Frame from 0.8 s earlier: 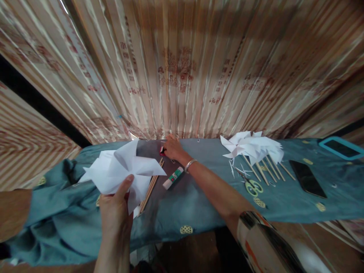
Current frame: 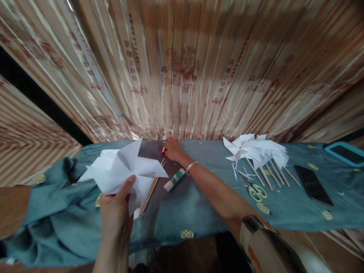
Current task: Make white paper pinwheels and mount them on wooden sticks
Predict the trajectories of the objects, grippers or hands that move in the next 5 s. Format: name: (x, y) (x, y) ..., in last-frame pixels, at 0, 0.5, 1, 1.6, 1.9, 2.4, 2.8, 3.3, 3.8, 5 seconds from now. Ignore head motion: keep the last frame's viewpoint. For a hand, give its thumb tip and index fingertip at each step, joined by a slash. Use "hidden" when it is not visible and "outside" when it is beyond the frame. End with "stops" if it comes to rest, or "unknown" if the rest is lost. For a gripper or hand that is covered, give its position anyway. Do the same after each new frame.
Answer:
white paper pinwheel: (130, 171) (131, 174) (134, 174) (198, 180) (209, 177) (223, 184) (222, 185) (222, 186) (207, 177) (215, 182)
left hand: (134, 176)/(127, 169) (136, 178)/(128, 170) (138, 179)/(130, 172) (202, 182)/(193, 177) (213, 179)/(205, 177) (231, 187)/(223, 183) (229, 188)/(222, 183) (229, 190)/(221, 184) (211, 179)/(203, 175) (218, 184)/(210, 180)
right hand: (165, 149)/(164, 149) (166, 151)/(165, 151) (170, 150)/(168, 153) (214, 190)/(213, 191) (236, 180)/(237, 182) (231, 193)/(231, 194) (230, 193)/(230, 193) (230, 194)/(230, 195) (235, 196)/(233, 198) (242, 192)/(240, 193)

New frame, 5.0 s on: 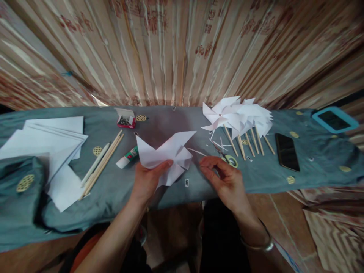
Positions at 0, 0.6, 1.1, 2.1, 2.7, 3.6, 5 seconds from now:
white paper pinwheel: (171, 159) (180, 167) (179, 169) (181, 169) (179, 169) (178, 169) (168, 162)
left hand: (173, 161)/(167, 156) (189, 171)/(182, 163) (187, 173)/(181, 166) (187, 174)/(182, 165) (186, 175)/(182, 168) (185, 173)/(179, 166) (169, 161)/(164, 155)
right hand: (201, 168)/(199, 169) (191, 175)/(189, 175) (190, 176)/(189, 176) (189, 176)/(189, 176) (188, 173)/(188, 174) (184, 174)/(185, 173) (203, 166)/(199, 162)

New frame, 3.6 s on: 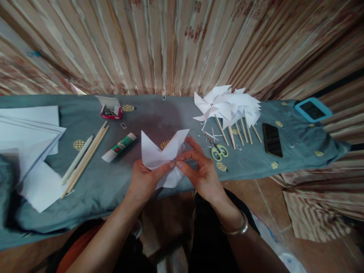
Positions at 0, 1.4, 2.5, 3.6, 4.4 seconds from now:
white paper pinwheel: (169, 159) (159, 153) (164, 155) (166, 158) (166, 158)
left hand: (176, 163)/(170, 157) (159, 152)/(154, 146) (168, 157)/(161, 152) (169, 158)/(163, 156) (169, 159)/(162, 159)
right hand: (175, 164)/(176, 163) (195, 156)/(191, 153) (174, 163)/(173, 167) stops

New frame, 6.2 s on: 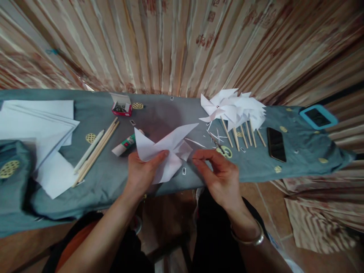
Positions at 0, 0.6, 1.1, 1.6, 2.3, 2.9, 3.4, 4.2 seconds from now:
white paper pinwheel: (167, 151) (173, 156) (172, 156) (171, 157) (171, 157) (172, 158) (170, 157) (177, 162)
metal thumbtack: (191, 159) (179, 163) (178, 162) (179, 161) (180, 161) (178, 160) (179, 161) (179, 164)
left hand: (168, 151)/(161, 151) (178, 157)/(172, 154) (177, 157)/(170, 156) (177, 158)/(171, 157) (178, 158)/(170, 158) (177, 159)/(173, 159) (177, 162)/(171, 157) (179, 164)/(172, 156)
right hand: (195, 160)/(192, 160) (185, 163)/(180, 166) (183, 163)/(180, 165) (183, 163)/(180, 164) (183, 163)/(181, 164) (180, 162)/(180, 164) (179, 161)/(179, 164) (185, 161)/(180, 158)

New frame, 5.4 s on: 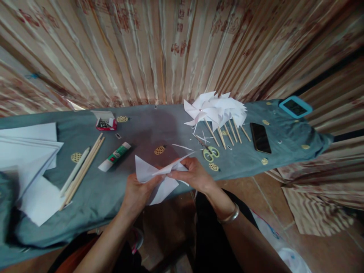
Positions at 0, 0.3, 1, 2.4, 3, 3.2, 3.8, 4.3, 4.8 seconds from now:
white paper pinwheel: (163, 175) (163, 174) (163, 174) (163, 177) (163, 176) (161, 177) (164, 170) stops
wooden stick: (85, 171) (85, 171) (85, 171) (85, 171) (85, 171) (85, 171) (85, 171) (85, 171) (93, 152)
left hand: (164, 174)/(159, 173) (164, 174)/(160, 173) (167, 175)/(161, 173) (166, 177)/(160, 175) (167, 178)/(161, 172) (165, 177)/(161, 173) (140, 179)/(141, 164) (90, 162)/(94, 160) (91, 160)/(94, 159)

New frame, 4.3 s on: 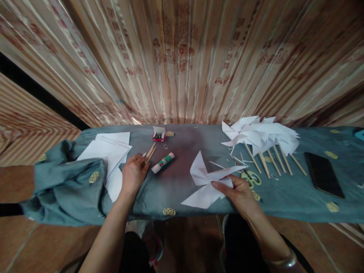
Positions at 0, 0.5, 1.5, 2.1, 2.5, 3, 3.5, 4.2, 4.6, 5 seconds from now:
white paper pinwheel: (209, 181) (207, 182) (207, 183) (213, 195) (222, 193) (230, 200) (233, 204) (234, 204) stops
wooden stick: (150, 156) (150, 154) (148, 157) (204, 197) (213, 198) (228, 185) (229, 185) (230, 186) stops
left hand: (148, 162)/(149, 161) (149, 161)/(149, 160) (149, 158)/(150, 159) (209, 195)/(205, 192) (216, 193)/(213, 196) (216, 199)/(214, 196) (216, 197)/(213, 194) (214, 195)/(209, 195) (219, 193)/(213, 197) (221, 192)/(218, 196)
right hand: (212, 183)/(212, 181) (211, 184)/(210, 185) (212, 186)/(211, 186) (223, 195)/(220, 193) (236, 189)/(230, 188) (252, 193)/(237, 192) (240, 196)/(238, 190) (244, 195)/(241, 191) stops

